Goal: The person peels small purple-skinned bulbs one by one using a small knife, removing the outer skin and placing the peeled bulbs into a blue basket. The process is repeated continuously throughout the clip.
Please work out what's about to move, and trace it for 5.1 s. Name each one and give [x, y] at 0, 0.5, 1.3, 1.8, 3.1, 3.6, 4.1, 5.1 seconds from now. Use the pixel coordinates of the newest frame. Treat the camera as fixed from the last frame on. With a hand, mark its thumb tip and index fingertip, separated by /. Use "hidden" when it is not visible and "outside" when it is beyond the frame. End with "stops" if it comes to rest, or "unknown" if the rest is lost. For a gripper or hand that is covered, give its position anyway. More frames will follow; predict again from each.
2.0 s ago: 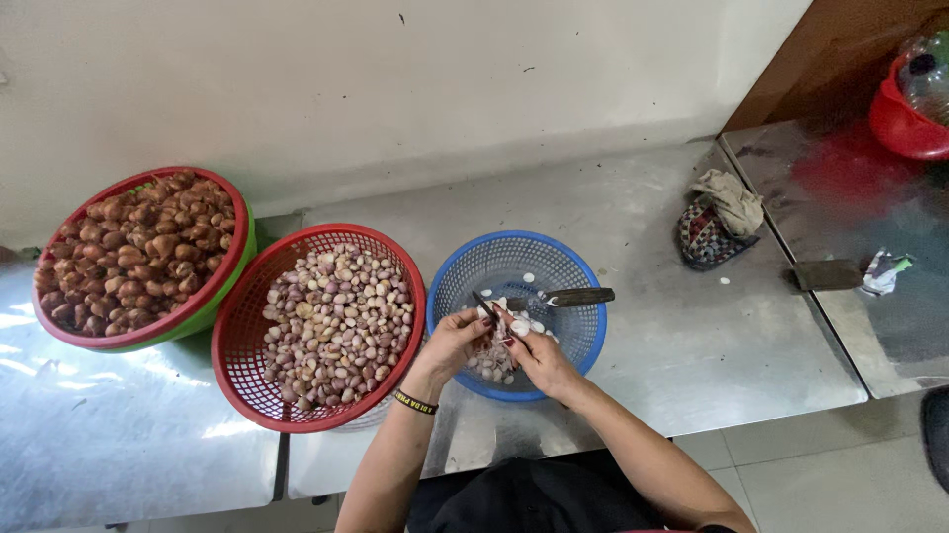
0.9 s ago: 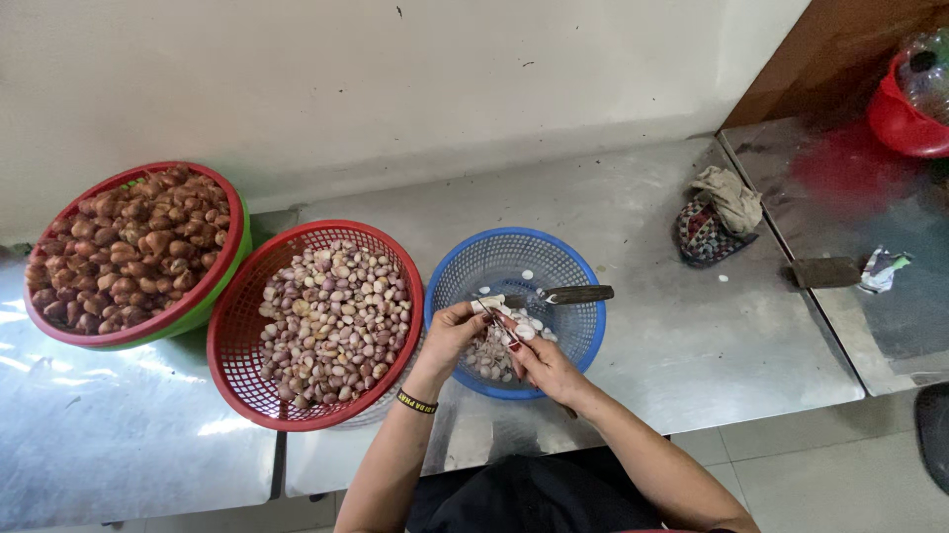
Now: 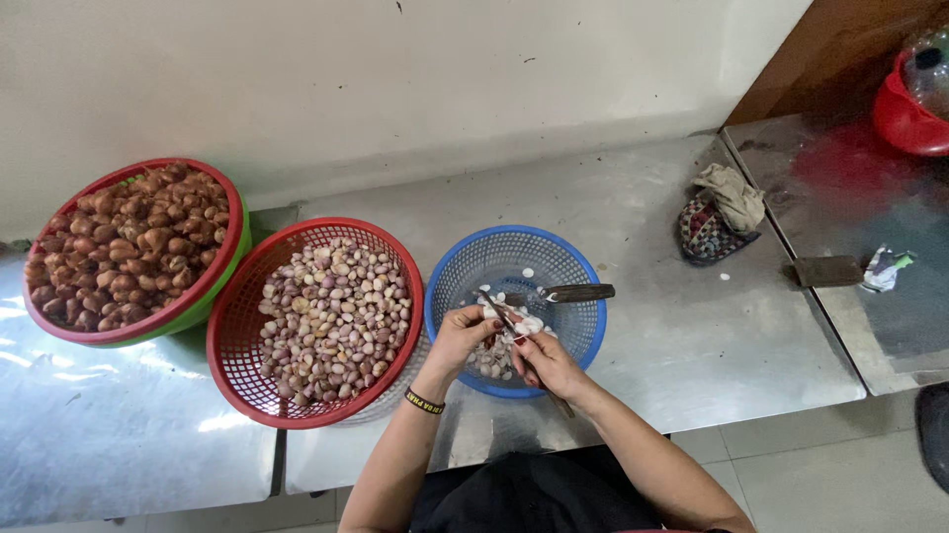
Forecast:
peeled shallot bulb: [489, 309] [486, 303] [491, 305] [509, 306] hidden hidden hidden hidden
peeled shallot bulb: hidden hidden hidden hidden [435, 279] [485, 293] [487, 303] [486, 292]
left hand: [505, 316]/[508, 316] [500, 304]/[503, 309] [506, 308]/[507, 311] [530, 307]/[535, 301] [438, 279]/[445, 269] [492, 306]/[499, 296] [490, 314]/[498, 311] [492, 304]/[499, 297]
right hand: [520, 342]/[507, 317] [522, 334]/[520, 363] [530, 335]/[511, 318] [534, 317]/[518, 325] [491, 319]/[486, 343] [509, 335]/[509, 343] [511, 330]/[505, 297] [512, 338]/[504, 308]

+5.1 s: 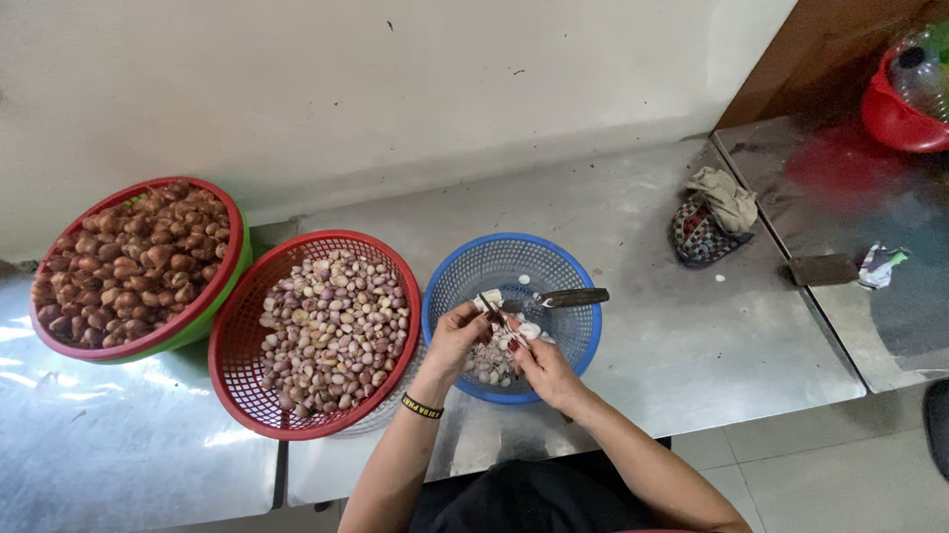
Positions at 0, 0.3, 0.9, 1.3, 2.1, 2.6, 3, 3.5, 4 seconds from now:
right hand: [514, 346]/[505, 316] [514, 342]/[506, 327] [514, 341]/[502, 322] [515, 343]/[505, 317] [520, 338]/[508, 315] [510, 335]/[509, 351] [517, 328]/[510, 343] [514, 332]/[512, 349] [523, 334]/[520, 356]

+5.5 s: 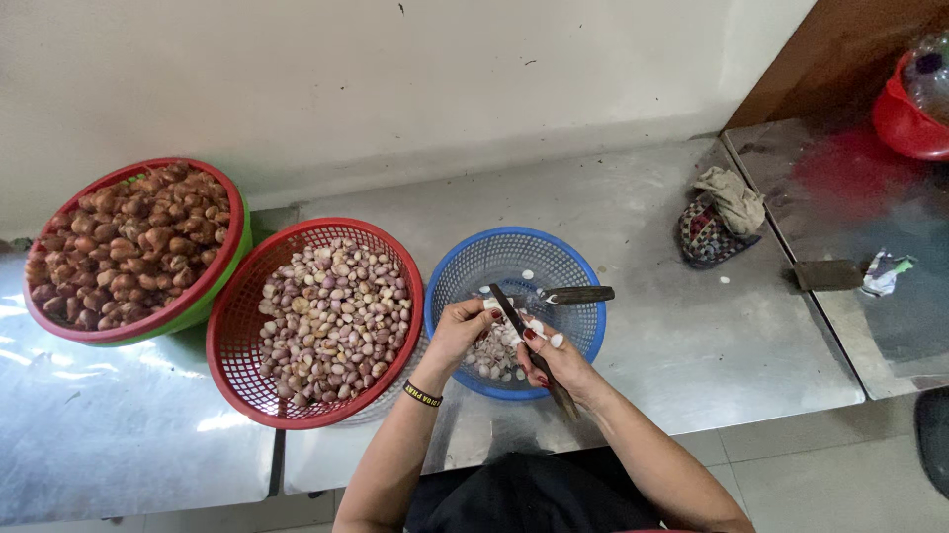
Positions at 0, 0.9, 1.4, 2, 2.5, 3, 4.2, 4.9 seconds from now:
small dark-bladed knife with wooden handle: [532, 351] [541, 352] [541, 338] [544, 332] [529, 335] [515, 336] [517, 342] [515, 332]
peeled shallot bulb: [491, 303] [495, 307] [510, 306] hidden hidden hidden hidden hidden
peeled shallot bulb: hidden hidden hidden hidden hidden [461, 284] [485, 302] [488, 299]
left hand: [501, 306]/[506, 312] [511, 309]/[514, 315] [527, 309]/[531, 312] [396, 291]/[376, 272] [401, 289]/[383, 275] [468, 292]/[476, 281] [497, 308]/[505, 303] [501, 298]/[507, 295]
right hand: [526, 332]/[509, 318] [535, 333]/[516, 321] [537, 319]/[519, 308] [537, 305]/[525, 319] [521, 309]/[511, 327] [503, 315]/[498, 338] [509, 335]/[503, 303] [506, 322]/[502, 291]

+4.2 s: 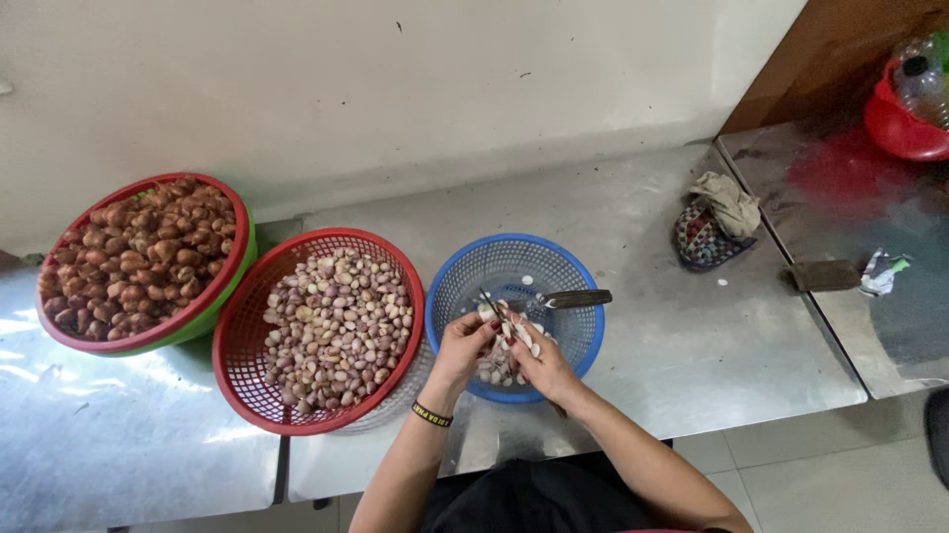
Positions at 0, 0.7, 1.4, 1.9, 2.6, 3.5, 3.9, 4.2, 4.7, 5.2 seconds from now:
small dark-bladed knife with wooden handle: [520, 349] [518, 340] [521, 350] [520, 345] [530, 351] [541, 350] [546, 340] [542, 343] [519, 344] [523, 354]
peeled shallot bulb: [488, 311] [490, 307] [487, 301] [490, 308] [494, 308] [508, 317] hidden hidden hidden hidden
peeled shallot bulb: hidden hidden hidden hidden hidden hidden hidden hidden [450, 286] [488, 301]
left hand: [499, 316]/[507, 311] [503, 307]/[510, 303] [498, 300]/[503, 299] [506, 309]/[511, 306] [514, 312]/[518, 307] [533, 320]/[537, 315] [433, 271]/[427, 264] [344, 291]/[341, 277] [454, 287]/[463, 284] [495, 310]/[500, 302]
right hand: [513, 343]/[505, 311] [509, 330]/[504, 300] [516, 340]/[505, 312] [512, 338]/[503, 305] [524, 339]/[512, 316] [535, 333]/[518, 315] [538, 318]/[519, 317] [533, 321]/[514, 320] [508, 326]/[501, 324] [515, 348]/[508, 316]

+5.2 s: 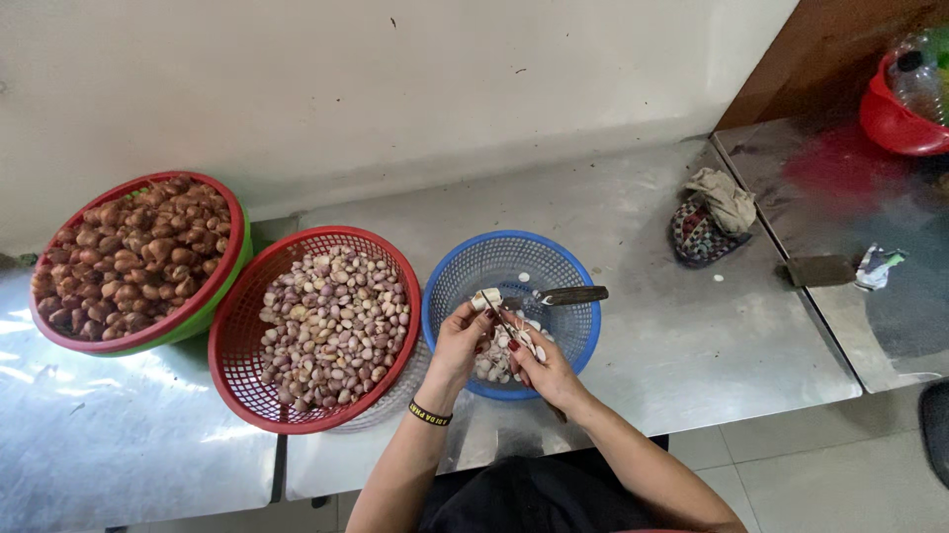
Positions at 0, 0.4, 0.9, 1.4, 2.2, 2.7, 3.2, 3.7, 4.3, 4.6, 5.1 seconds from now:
small dark-bladed knife with wooden handle: [520, 352] [519, 347] [519, 350] [518, 350] [523, 350] [522, 343] [527, 347] [527, 348] [526, 345] [539, 343] [537, 334]
left hand: [492, 309]/[497, 300] [491, 316]/[500, 311] [487, 305]/[497, 301] [489, 299]/[495, 298] [490, 298]/[498, 294] [497, 305]/[505, 304] [502, 309]/[511, 305] [497, 304]/[506, 295] [502, 305]/[509, 309] [518, 310]/[524, 311] [444, 278]/[447, 267]
right hand: [512, 347]/[505, 315] [509, 344]/[504, 309] [511, 350]/[503, 314] [510, 345]/[503, 314] [516, 341]/[505, 314] [508, 329]/[496, 298] [518, 338]/[506, 309] [520, 335]/[506, 324] [519, 327]/[515, 343] [534, 327]/[517, 324] [530, 312]/[525, 329]

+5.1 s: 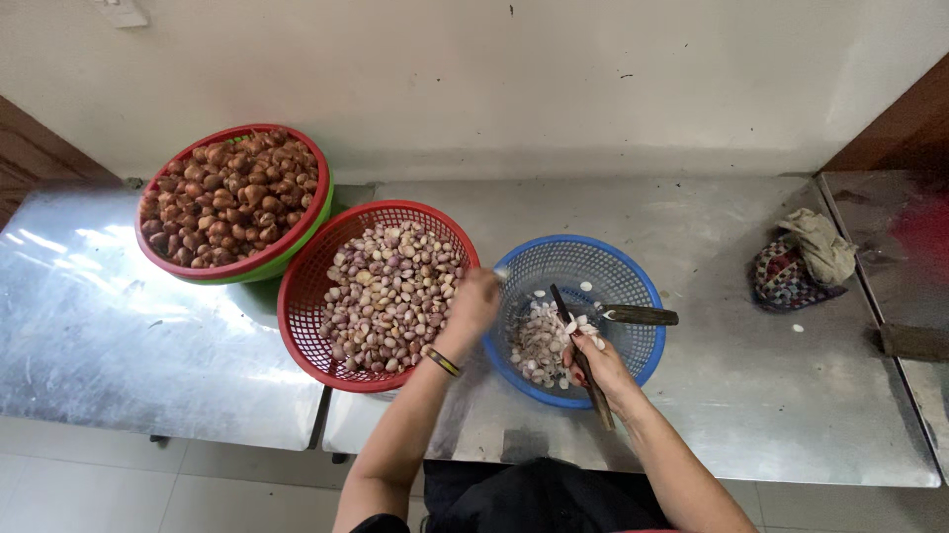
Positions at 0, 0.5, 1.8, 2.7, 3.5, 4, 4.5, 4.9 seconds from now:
small dark-bladed knife with wooden handle: [580, 354] [577, 358] [561, 366] [560, 357] [561, 366] [559, 350] stops
left hand: [498, 279]/[502, 268] [404, 251]/[386, 235] [536, 317]/[550, 316] [542, 318]/[552, 318] [539, 307]/[547, 306] [547, 317]/[556, 320] [541, 307]/[547, 301] [545, 311]/[552, 314]
right hand: [576, 330]/[568, 346] [573, 333]/[562, 354] [555, 365]/[553, 326] [554, 351]/[553, 313] [555, 364]/[556, 323] [550, 346]/[552, 309] [552, 363]/[550, 320] [553, 347]/[552, 311]

